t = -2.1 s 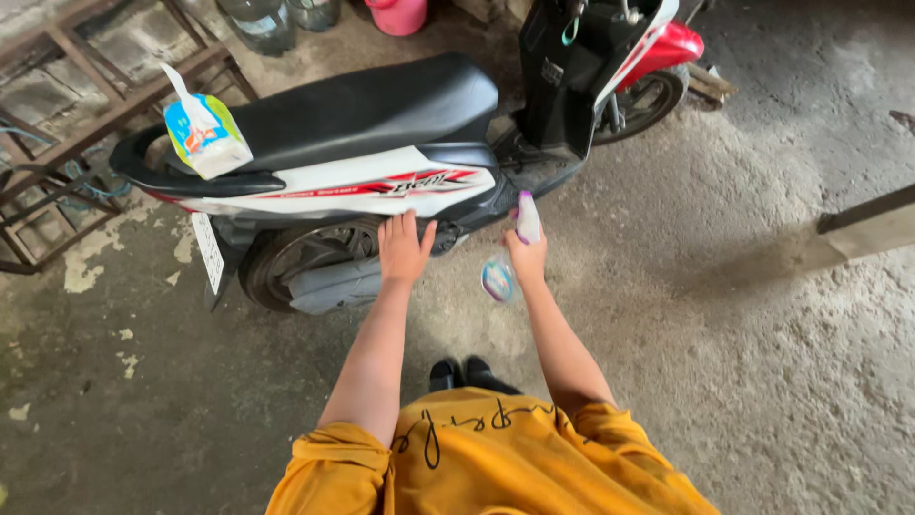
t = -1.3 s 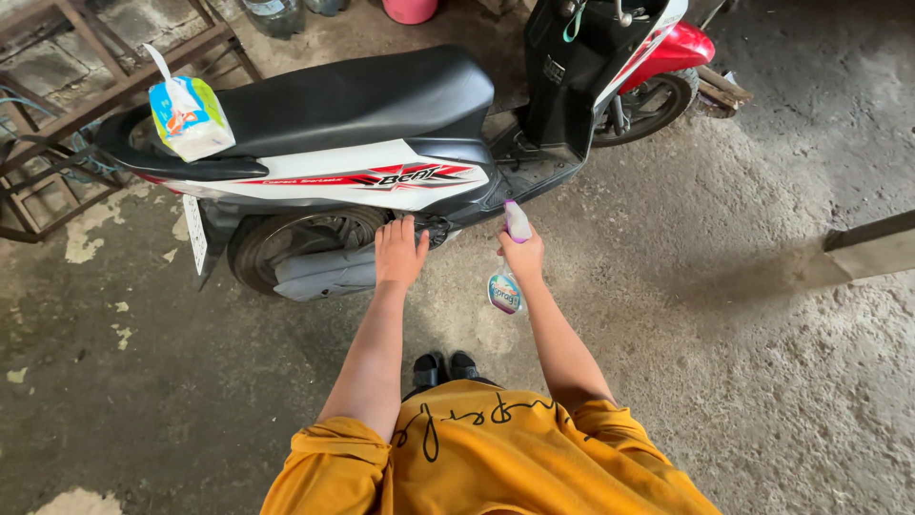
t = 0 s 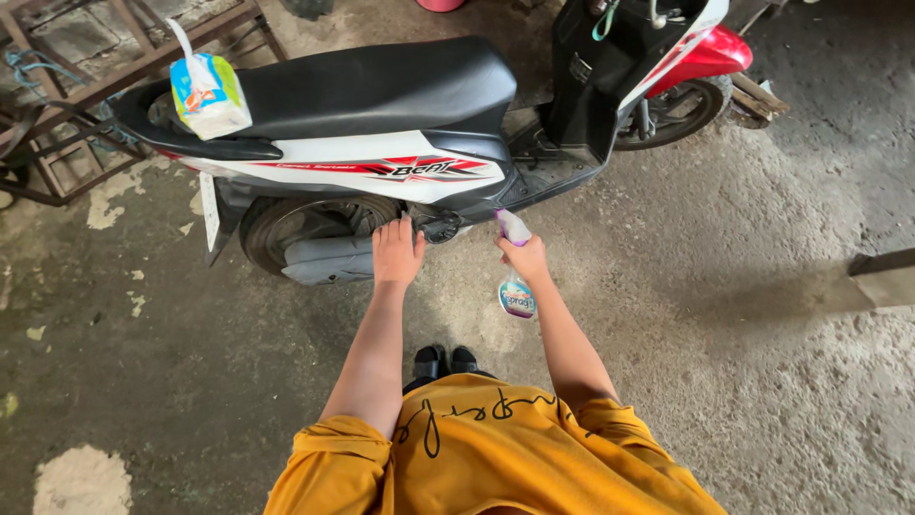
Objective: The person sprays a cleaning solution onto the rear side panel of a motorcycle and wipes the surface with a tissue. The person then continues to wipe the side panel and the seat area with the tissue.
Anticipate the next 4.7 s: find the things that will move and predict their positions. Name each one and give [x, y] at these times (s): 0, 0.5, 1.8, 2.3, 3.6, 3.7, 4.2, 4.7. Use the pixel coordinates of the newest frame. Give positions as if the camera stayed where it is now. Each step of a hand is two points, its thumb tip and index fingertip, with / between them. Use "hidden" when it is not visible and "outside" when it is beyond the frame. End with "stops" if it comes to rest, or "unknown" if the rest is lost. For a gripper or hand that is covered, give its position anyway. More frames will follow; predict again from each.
clear spray bottle with purple trigger: [516, 283] [485, 275] [408, 276] [398, 277] [261, 266] [251, 265] [228, 266] [277, 266]
left hand: [421, 234]/[408, 217] [389, 239]/[375, 225] [315, 267]/[297, 257] [313, 269]/[294, 260] [180, 254]/[157, 245] [165, 252]/[143, 243] [138, 257]/[117, 248] [173, 246]/[156, 236]
right hand: [497, 241]/[501, 241] [457, 236]/[461, 234] [364, 247]/[370, 236] [353, 252]/[353, 239] [213, 241]/[222, 229] [204, 237]/[215, 229] [188, 234]/[196, 221] [245, 220]/[261, 215]

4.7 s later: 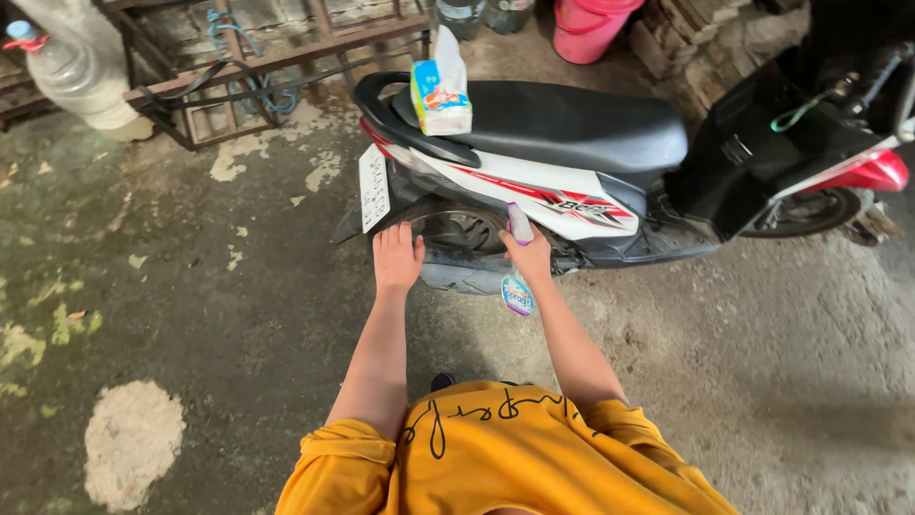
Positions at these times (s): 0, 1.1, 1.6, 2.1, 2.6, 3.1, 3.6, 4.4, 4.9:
clear spray bottle with purple trigger: [516, 282] [607, 308] [634, 334] [651, 342] [668, 348] [697, 358] [706, 341] [668, 324] [607, 302]
left hand: [419, 238]/[407, 225] [510, 236]/[504, 219] [538, 241]/[532, 225] [557, 246]/[552, 230] [573, 249]/[568, 233] [602, 262]/[598, 245] [600, 268]/[595, 252] [556, 265]/[550, 250] [507, 248]/[498, 233]
right hand: [503, 232]/[510, 230] [617, 260]/[620, 256] [642, 285]/[645, 291] [667, 294]/[671, 299] [692, 300]/[694, 305] [721, 312]/[724, 316] [722, 297]/[721, 292] [672, 276]/[675, 266] [603, 252]/[604, 252]

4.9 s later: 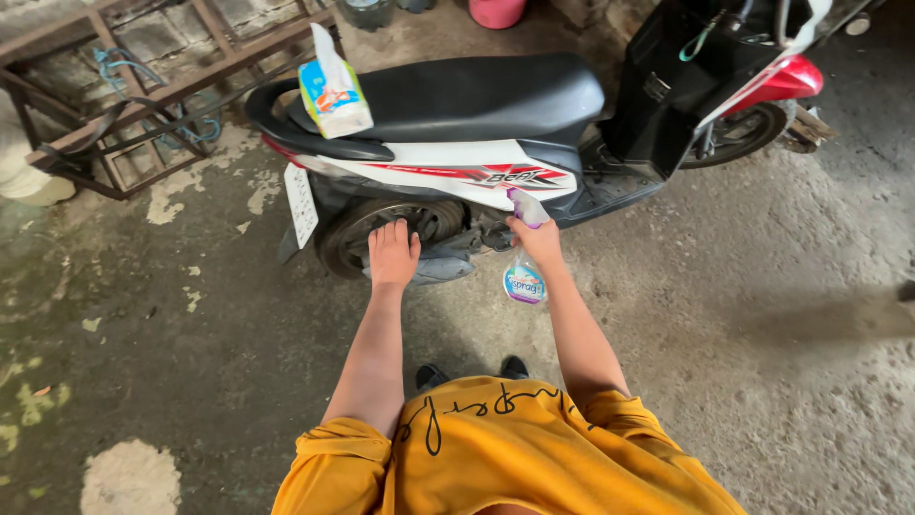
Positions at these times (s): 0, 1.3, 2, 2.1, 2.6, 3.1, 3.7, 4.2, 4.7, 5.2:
clear spray bottle with purple trigger: [525, 267] [319, 162] [247, 88] [249, 88] [245, 60] [265, 74] [271, 69] [265, 71] [270, 75] [295, 100]
blue and green tissue pack: [335, 99] [335, 99] [335, 99] [335, 99] [318, 83] [331, 75] [333, 67] [317, 60] [303, 42] [320, 59]
left hand: [415, 235]/[403, 221] [315, 151]/[295, 143] [229, 47]/[221, 71] [229, 44]/[225, 68] [228, 28]/[220, 23] [258, 45]/[255, 66] [260, 42]/[246, 39] [248, 37]/[241, 45] [254, 53]/[253, 64] [256, 71]/[262, 82]
right hand: [510, 220]/[513, 219] [292, 92]/[290, 100] [294, 39]/[292, 51] [288, 54]/[290, 64] [238, 31]/[245, 33] [222, 51]/[234, 26] [221, 57]/[245, 31] [216, 60]/[238, 33] [212, 63]/[234, 33] [284, 56]/[318, 34]

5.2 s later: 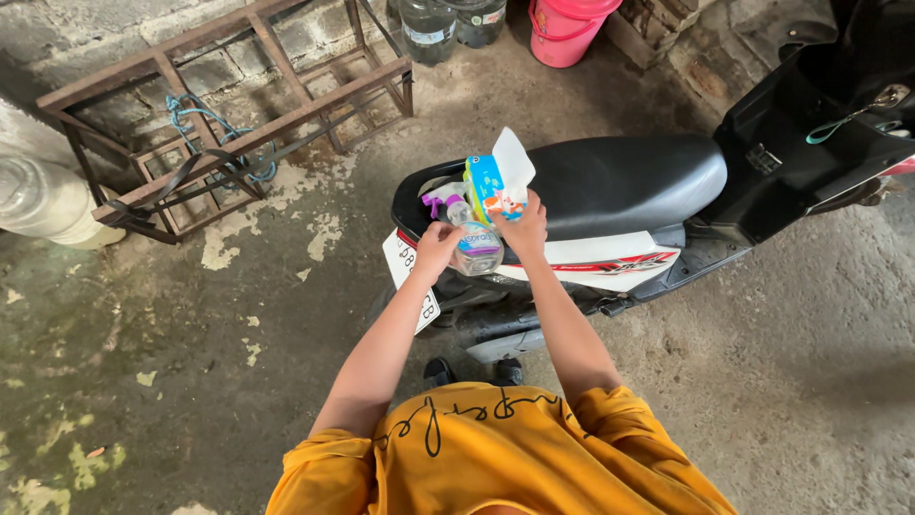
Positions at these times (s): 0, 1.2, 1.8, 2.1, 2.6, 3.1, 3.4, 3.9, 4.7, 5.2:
clear spray bottle with purple trigger: [470, 237] [458, 228] [458, 229] [459, 231] [462, 214] stops
white tissue sheet: [513, 160] [513, 160] [508, 161] [512, 168] [531, 174] [585, 200] [596, 241] [601, 280] [705, 359] [756, 389]
left hand: [461, 232]/[455, 234] [446, 217]/[427, 228] [447, 220]/[426, 227] [448, 219]/[426, 219] [500, 233]/[493, 204] [520, 200]/[514, 192] [570, 209]/[572, 209] [609, 261]/[587, 254] [720, 352]/[737, 327] [755, 355]/[751, 352]
right hand: [491, 216]/[527, 190] [493, 218]/[517, 198] [512, 186]/[517, 194] [518, 185]/[517, 182] [556, 181]/[554, 172] [641, 184]/[623, 174] [648, 220]/[633, 212] [648, 276]/[658, 268] [714, 351]/[712, 345] [770, 384]/[765, 373]

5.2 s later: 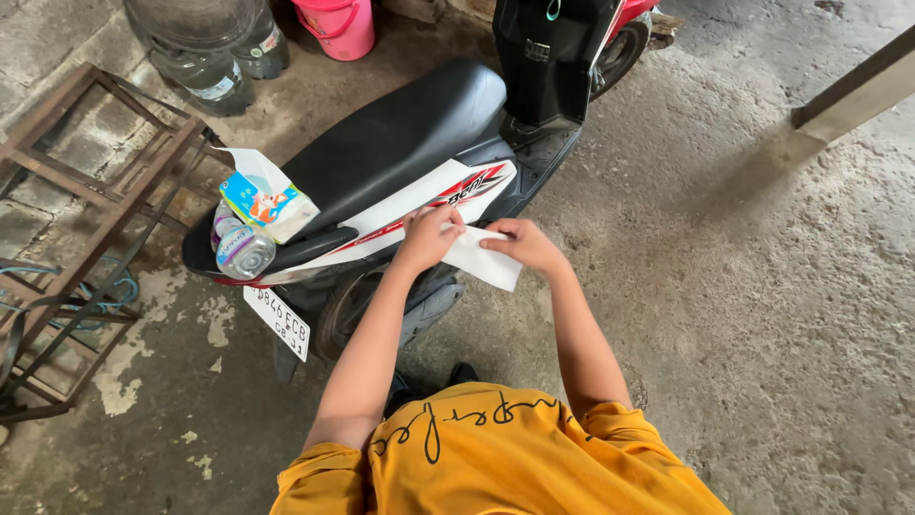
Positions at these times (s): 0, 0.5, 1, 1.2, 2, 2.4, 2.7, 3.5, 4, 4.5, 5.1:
white tissue sheet: [483, 256] [497, 241] [518, 246] [519, 244] [475, 254] [435, 269] [419, 268] [333, 249] [327, 246] [307, 258] [310, 251]
left hand: [461, 231]/[459, 229] [482, 211]/[472, 195] [522, 237]/[520, 231] [514, 236]/[515, 224] [461, 235]/[459, 233] [410, 258]/[405, 257] [353, 269]/[347, 268] [231, 295]/[195, 264] stops
right hand: [484, 246]/[484, 239] [511, 234]/[509, 229] [518, 232]/[515, 223] [518, 231]/[520, 217] [473, 240]/[472, 231] [435, 256]/[437, 248] [419, 257]/[419, 249] [342, 253]/[337, 238] [331, 263]/[322, 240] [311, 275]/[296, 252] [319, 262]/[305, 244]

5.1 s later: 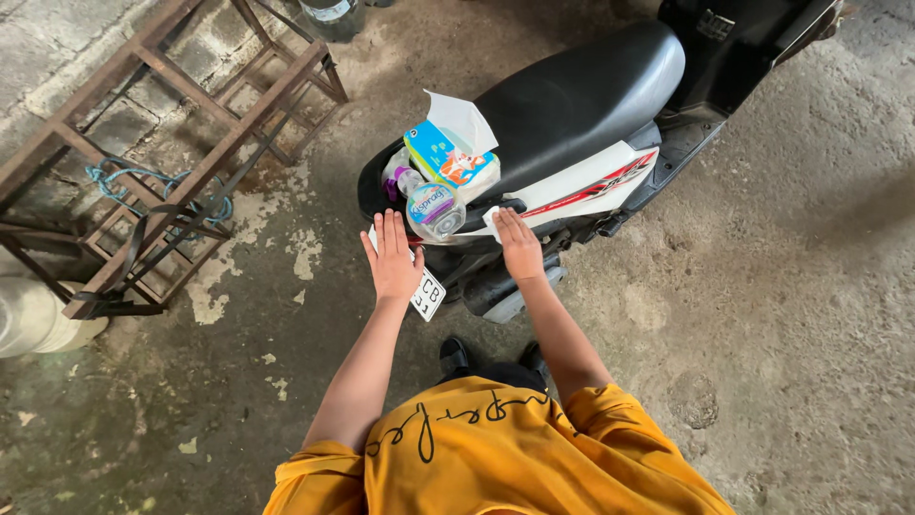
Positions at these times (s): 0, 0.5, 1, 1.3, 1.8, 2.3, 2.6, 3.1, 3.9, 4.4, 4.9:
white tissue sheet: [497, 222] [515, 205] [496, 213] [505, 221] [553, 232] [567, 246] [561, 246] [553, 257] [542, 261] [548, 271] [532, 287]
left hand: [417, 249]/[395, 213] [417, 249]/[394, 213] [417, 248]/[390, 213] [409, 243]/[393, 212] [493, 205]/[487, 187] [553, 230]/[549, 222] [540, 233]/[549, 219] [541, 239]/[541, 237] [523, 252]/[527, 246] [534, 267]/[534, 262] [522, 284]/[515, 276]
right hand: [505, 234]/[497, 214] [520, 220]/[519, 198] [502, 234]/[498, 207] [515, 223]/[511, 207] [564, 222]/[558, 206] [567, 241]/[574, 212] [570, 249]/[567, 229] [570, 264]/[558, 251] [536, 262]/[539, 257] [546, 279]/[546, 268] [534, 289]/[531, 279]

